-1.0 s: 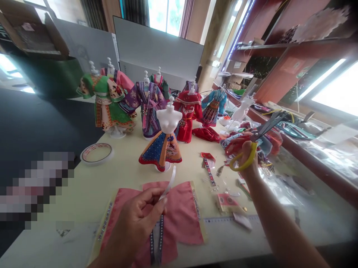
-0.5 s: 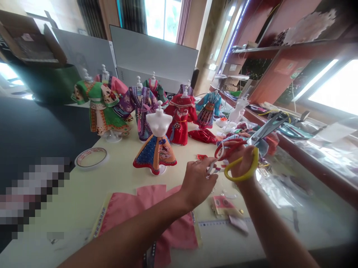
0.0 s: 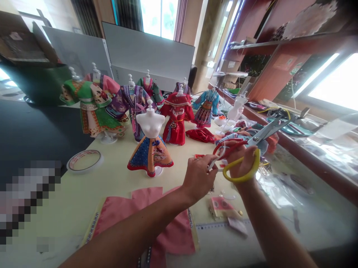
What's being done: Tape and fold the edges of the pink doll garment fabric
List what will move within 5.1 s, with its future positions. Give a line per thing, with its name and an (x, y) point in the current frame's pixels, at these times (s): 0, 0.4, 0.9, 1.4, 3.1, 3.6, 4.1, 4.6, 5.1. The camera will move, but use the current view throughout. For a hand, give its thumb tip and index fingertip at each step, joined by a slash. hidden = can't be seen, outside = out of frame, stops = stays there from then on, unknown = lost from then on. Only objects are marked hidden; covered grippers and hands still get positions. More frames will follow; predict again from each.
scissors with red and yellow handles: (250, 144) (262, 145) (272, 150) (297, 178) hidden (210, 166) (181, 153) (182, 156) (188, 161)
white tape strip: (216, 159) (202, 152) (203, 147) (214, 183) (184, 204) (169, 216) (169, 217) (170, 212) (181, 215)
left hand: (214, 168)/(220, 160) (201, 157)/(204, 150) (206, 162)/(204, 149) (230, 210)/(220, 180) (197, 222)/(188, 201) (176, 242)/(172, 221) (175, 237)/(173, 226) (177, 230)/(173, 218) (195, 235)/(185, 218)
right hand: (254, 145)/(228, 145) (269, 144)/(241, 144) (284, 149)/(245, 149) (307, 179)/(249, 165) unknown

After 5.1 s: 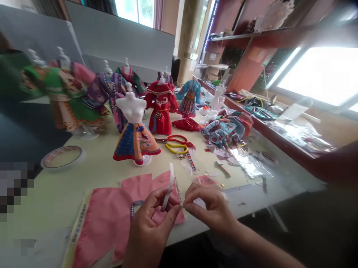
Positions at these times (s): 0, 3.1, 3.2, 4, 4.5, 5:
scissors with red and yellow handles: (172, 143) (184, 193) (182, 193) (181, 194) (185, 195) (178, 202)
white tape strip: (169, 189) (146, 176) (144, 179) (138, 185) (129, 180) (126, 183)
white tape strip: hidden hidden hidden (147, 174) (153, 182) (140, 183)
left hand: (181, 202)/(173, 192) (143, 181)/(148, 187) (142, 183)/(147, 190) (140, 184)/(144, 194) (132, 175)/(138, 178) (138, 185)/(136, 175)
right hand: (185, 208)/(185, 211) (192, 209)/(183, 191) (187, 207)/(184, 190) (187, 204)/(185, 191) (190, 206)/(187, 189) (189, 207)/(190, 193)

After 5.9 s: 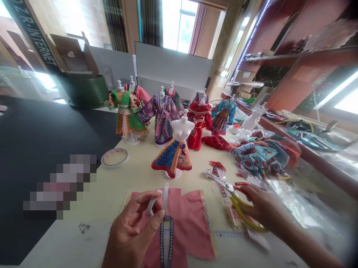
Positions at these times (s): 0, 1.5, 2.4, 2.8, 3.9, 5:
scissors with red and yellow handles: (232, 191) (203, 161) stops
white tape strip: (152, 203) (169, 215) (168, 223) (172, 224) (178, 203) (180, 191)
white tape strip: (166, 197) (184, 211) (186, 224) (191, 230) (194, 213) (199, 203)
left hand: (163, 210)/(156, 197) (179, 222)/(178, 210) (172, 224)/(180, 213) (178, 227)/(185, 217) (179, 210)/(188, 193) (186, 198)/(188, 182)
right hand: (237, 199)/(235, 188) (187, 190)/(184, 196) (204, 216)/(197, 225) (205, 224)/(203, 232) (205, 210)/(209, 221) (211, 197)/(214, 207)

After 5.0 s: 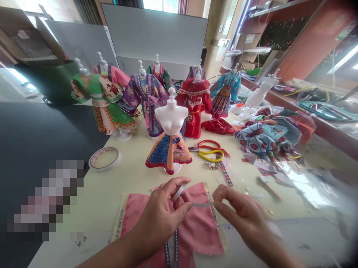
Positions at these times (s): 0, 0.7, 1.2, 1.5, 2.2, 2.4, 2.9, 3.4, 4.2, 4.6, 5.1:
white tape strip: (179, 192) (185, 171) stops
white tape strip: (202, 205) (201, 183) stops
left hand: (186, 201)/(188, 180) (191, 182)/(199, 170) (188, 183)/(199, 171) (186, 186)/(199, 173) (187, 183)/(197, 171) (187, 182)/(198, 171) (188, 182)/(198, 171) (187, 183)/(198, 171) (190, 186)/(198, 173) (191, 184)/(199, 172) (190, 182)/(198, 170)
right hand: (216, 198)/(220, 209) (212, 180)/(211, 186) (210, 180)/(210, 187) stops

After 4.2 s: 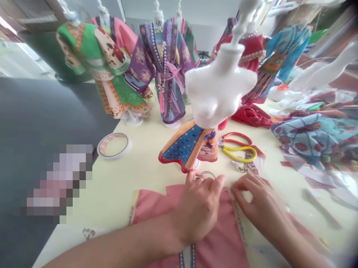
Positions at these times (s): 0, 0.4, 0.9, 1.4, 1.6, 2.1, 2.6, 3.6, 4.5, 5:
right hand: (234, 185)/(238, 193) (236, 185)/(237, 193) (237, 185)/(238, 193) (237, 186)/(239, 193) (237, 185)/(237, 192) (236, 184)/(236, 191) (242, 185)/(241, 189) (234, 186)/(233, 193) (231, 186)/(234, 193) (227, 188)/(233, 193)

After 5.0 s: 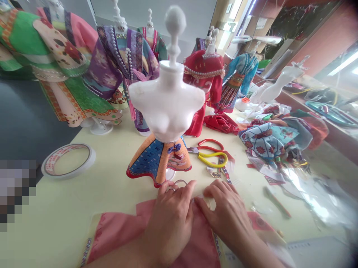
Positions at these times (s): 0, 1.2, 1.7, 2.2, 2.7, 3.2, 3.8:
white tape strip: (181, 181) (181, 186) (183, 190) (182, 192) (179, 190) (181, 186) (91, 266)
left hand: (186, 199)/(198, 181) (181, 199)/(190, 179) (180, 200)/(190, 179) (179, 197)/(187, 177) (177, 196)/(184, 176) (185, 202)/(197, 182) outside/(118, 233)
right hand: (202, 197)/(207, 201) (205, 197)/(203, 200) (202, 210)/(190, 204) (201, 213)/(193, 215) (201, 214)/(194, 219) (197, 216)/(193, 219) (201, 216)/(190, 209)

